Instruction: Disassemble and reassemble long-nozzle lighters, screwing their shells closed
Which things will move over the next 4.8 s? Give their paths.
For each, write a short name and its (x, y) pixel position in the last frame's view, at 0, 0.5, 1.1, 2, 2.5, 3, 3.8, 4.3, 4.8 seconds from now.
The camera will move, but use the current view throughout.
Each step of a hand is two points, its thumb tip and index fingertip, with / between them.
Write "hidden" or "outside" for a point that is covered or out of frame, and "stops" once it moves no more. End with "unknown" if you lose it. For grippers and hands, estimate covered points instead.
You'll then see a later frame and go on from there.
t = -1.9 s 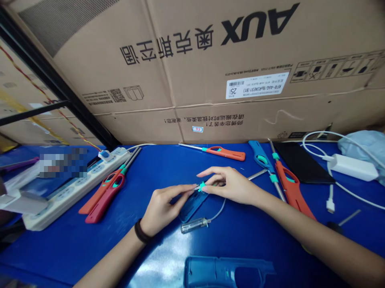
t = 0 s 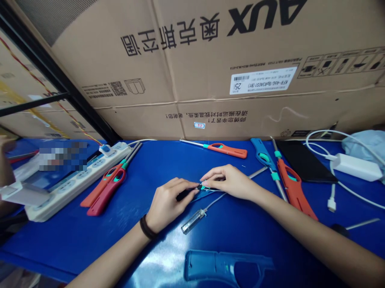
left hand: (197, 192)/(201, 188) (197, 192)/(201, 186) (197, 192)/(201, 186) (203, 203)/(205, 186) (203, 200)/(208, 191) (204, 199)/(207, 193) (199, 201)/(202, 197) (196, 196)/(198, 189) (196, 195)/(199, 196)
right hand: (203, 185)/(201, 183) (203, 182)/(201, 181) (205, 183)/(202, 182) (212, 190)/(203, 182) (213, 190)/(204, 183) (212, 190)/(202, 183) (215, 187)/(207, 186) (217, 185)/(205, 188) (219, 188)/(208, 195)

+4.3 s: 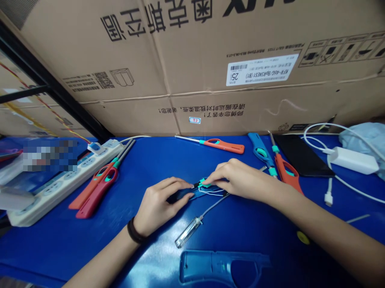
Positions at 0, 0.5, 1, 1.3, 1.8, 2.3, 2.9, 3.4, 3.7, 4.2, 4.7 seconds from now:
left hand: (191, 195)/(194, 188) (191, 194)/(195, 195) (192, 193)/(195, 191) (191, 193)/(195, 190) (193, 194)/(196, 190) (191, 192)/(201, 186) (193, 192)/(201, 185) (192, 192)/(201, 185) (192, 192)/(200, 186) (198, 201)/(200, 188) (196, 199)/(205, 188)
right hand: (214, 183)/(201, 186) (215, 185)/(204, 193) (212, 183)/(200, 188) (212, 186)/(199, 189) (213, 183)/(203, 186) (215, 179)/(204, 183) (215, 176)/(204, 181) (216, 176)/(205, 181) (214, 177)/(203, 182) (215, 180)/(205, 185) (214, 180)/(208, 186)

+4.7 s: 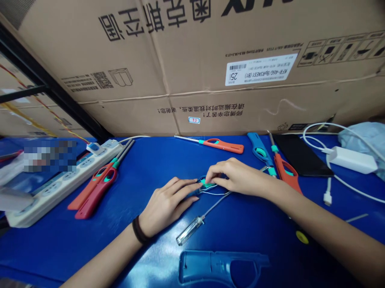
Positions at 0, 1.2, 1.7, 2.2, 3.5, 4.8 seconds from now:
green trigger with igniter and wires: (206, 184) (205, 188) (204, 188) (204, 189) (204, 190) (201, 191)
left hand: (195, 199)/(204, 188) (193, 201)/(206, 195) (193, 204)/(207, 197) (194, 203)/(207, 196) (194, 202)/(205, 196) (192, 204)/(206, 201)
right hand: (213, 180)/(207, 186) (216, 188)/(206, 188) (217, 186)/(207, 190) (219, 190)/(208, 194) (209, 191)/(212, 191) (205, 198)/(219, 183)

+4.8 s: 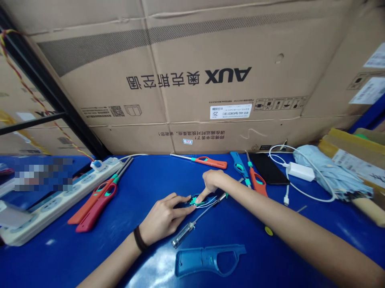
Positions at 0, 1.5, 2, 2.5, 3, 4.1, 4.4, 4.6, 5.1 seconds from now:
blue lighter shell half: (191, 203) (191, 204) (195, 202) (183, 204) (170, 206) stops
left hand: (186, 211)/(198, 209) (188, 215)/(200, 209) (189, 215)/(199, 208) (213, 198)/(214, 195) (214, 205)/(221, 203) (209, 206)/(213, 207) (209, 205)/(215, 205) (208, 205)/(213, 206) (207, 202)/(211, 201)
right hand: (197, 207)/(208, 194) (204, 202)/(206, 204) (228, 181)/(227, 183) (223, 201)/(220, 199) (224, 201)/(222, 200) (224, 201)/(221, 201) stops

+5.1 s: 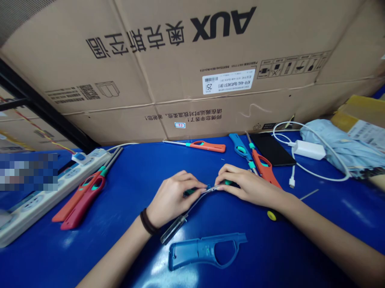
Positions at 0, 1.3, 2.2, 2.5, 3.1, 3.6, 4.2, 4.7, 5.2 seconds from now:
green trigger with igniter and wires: (190, 191) (181, 196) stops
clear fuel tank with tube: (173, 230) (167, 218) (164, 200) (164, 201) (162, 206) (171, 209) (167, 212) stops
metal nozzle with green collar: (227, 183) (223, 187) (223, 190) (221, 190) (221, 189) (226, 188) (227, 183) stops
blue lighter shell half: (160, 198) (160, 198) (160, 198) (160, 198) (160, 198) (187, 197) (167, 211) stops
left hand: (202, 190)/(207, 189) (173, 217)/(173, 213) (169, 203)/(169, 196) (170, 213)/(170, 195) (166, 207)/(171, 200) (176, 211)/(177, 203) (171, 216)/(178, 202) (173, 216)/(176, 204) (173, 215)/(176, 205)
right hand: (219, 188)/(215, 188) (216, 191)/(215, 193) (216, 196)/(212, 193) (216, 195)/(212, 194) (216, 194)/(211, 193) (212, 197)/(205, 182) (187, 201)/(187, 202) stops

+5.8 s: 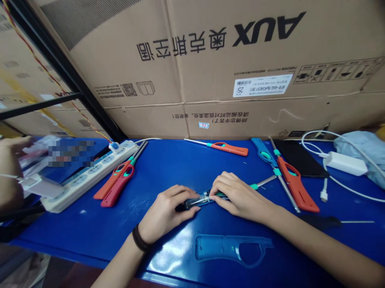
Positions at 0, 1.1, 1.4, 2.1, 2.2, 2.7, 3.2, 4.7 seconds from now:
green trigger with igniter and wires: (220, 195) (220, 195) (220, 195) (225, 205) (225, 204) (228, 195) (227, 194) hidden
clear fuel tank with tube: (198, 202) (198, 200) (198, 199) (206, 205) (207, 203) hidden hidden hidden
metal nozzle with green collar: (259, 185) (259, 185) (259, 185) (265, 204) (264, 203) (264, 196) (262, 194) (261, 195)
blue lighter shell half: (196, 202) (204, 196) (204, 195) (223, 202) (222, 201) (222, 198) stops
left hand: (198, 208)/(203, 199) (198, 207)/(206, 199) (198, 206)/(206, 199) (222, 213)/(225, 197) (226, 213)/(229, 199) (222, 204)/(231, 203) (221, 203)/(231, 202) (221, 202)/(228, 200)
right hand: (212, 197)/(212, 198) (210, 198)/(211, 197) (210, 198)/(211, 195) (253, 209)/(249, 202) (251, 209)/(249, 205) (249, 201)/(247, 200) (246, 199)/(246, 198) (244, 198)/(235, 197)

